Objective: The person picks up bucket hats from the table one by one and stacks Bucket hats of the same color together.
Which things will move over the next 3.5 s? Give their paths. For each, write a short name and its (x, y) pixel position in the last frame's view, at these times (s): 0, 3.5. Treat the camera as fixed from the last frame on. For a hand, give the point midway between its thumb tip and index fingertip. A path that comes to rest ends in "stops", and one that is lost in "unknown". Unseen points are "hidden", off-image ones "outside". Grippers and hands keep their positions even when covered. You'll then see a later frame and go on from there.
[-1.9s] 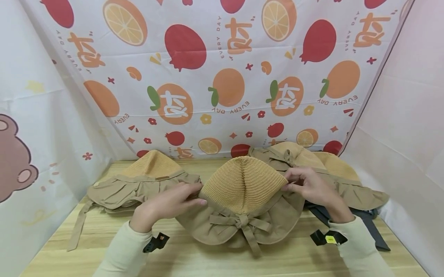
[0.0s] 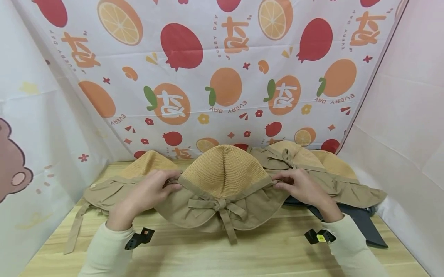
tan straw bucket hat with bow: (223, 189) (145, 179)
right hand: (261, 185) (174, 166)

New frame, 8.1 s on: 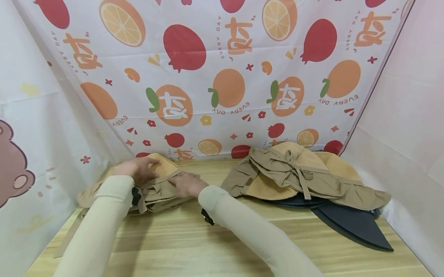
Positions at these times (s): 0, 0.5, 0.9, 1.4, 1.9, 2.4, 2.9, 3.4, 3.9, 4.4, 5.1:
tan straw bucket hat with bow: (156, 183) (155, 185) (141, 191) stops
left hand: (146, 169) (147, 161) (165, 163) (186, 184) (192, 193) (190, 190) (191, 193) stops
right hand: (157, 185) (161, 182) (183, 173) (244, 169) (258, 167) (275, 162) (300, 160) (312, 167) (318, 170) (320, 172) (313, 168)

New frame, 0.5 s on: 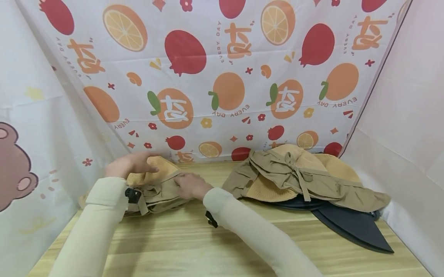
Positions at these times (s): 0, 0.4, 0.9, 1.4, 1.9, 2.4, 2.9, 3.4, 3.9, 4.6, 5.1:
tan straw bucket hat with bow: (157, 185) (143, 189) stops
tan straw bucket hat with bow: (293, 169) (293, 169) (293, 169) (293, 169) (293, 169) (293, 169) (293, 169) (294, 171) (296, 172) (296, 168) (284, 165)
left hand: (148, 163) (166, 165) (186, 186) (193, 194) (191, 191) (192, 194) stops
right hand: (162, 184) (184, 174) (244, 170) (258, 169) (275, 164) (299, 161) (312, 169) (318, 172) (319, 174) (313, 170) (305, 165)

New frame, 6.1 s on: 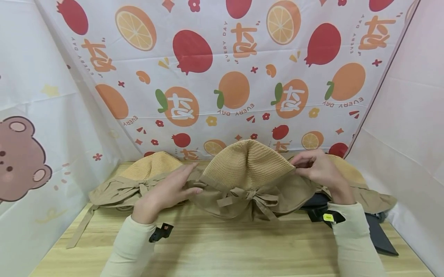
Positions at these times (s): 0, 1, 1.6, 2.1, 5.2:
tan straw bucket hat with bow: (250, 180) (233, 177) (224, 177) (212, 178) (152, 175)
left hand: (189, 176) (179, 179) (166, 179) (147, 181) unknown
right hand: (280, 169) (265, 176) (265, 189) (256, 177) (187, 173)

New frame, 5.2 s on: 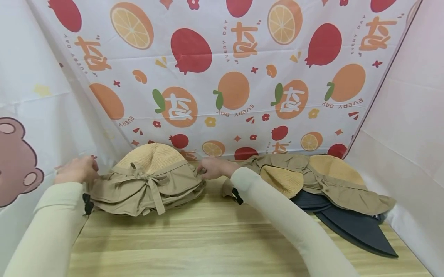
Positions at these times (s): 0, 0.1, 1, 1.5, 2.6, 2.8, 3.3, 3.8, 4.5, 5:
tan straw bucket hat with bow: (149, 178) (149, 178) (159, 175) (161, 177) (160, 179) (148, 179) stops
tan straw bucket hat with ruffled brim: (275, 175) (275, 175) (275, 175) (275, 175) (275, 175) (275, 175) (275, 175) (277, 180) (286, 174) (272, 164)
right hand: (185, 175) (183, 174) (170, 181) (174, 186) (183, 185) (207, 181) (256, 169) (264, 166) (271, 162) (285, 156)

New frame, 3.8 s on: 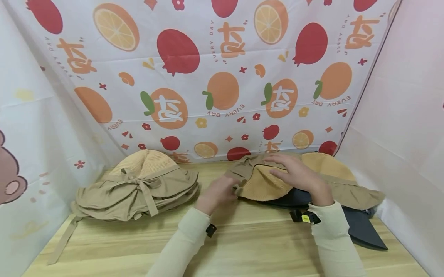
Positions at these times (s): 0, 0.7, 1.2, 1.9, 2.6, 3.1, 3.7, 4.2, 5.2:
tan straw bucket hat with ruffled brim: (262, 178) (267, 172) (252, 162) (250, 164) (245, 162) (245, 162) (244, 163) (239, 163) (237, 170)
left hand: (227, 192) (225, 180) (204, 167) (198, 162) (200, 166) (200, 165) (196, 163) (193, 162) (191, 162)
right hand: (255, 166) (262, 162) (276, 155) (275, 166) (275, 157) (274, 156) (270, 157) stops

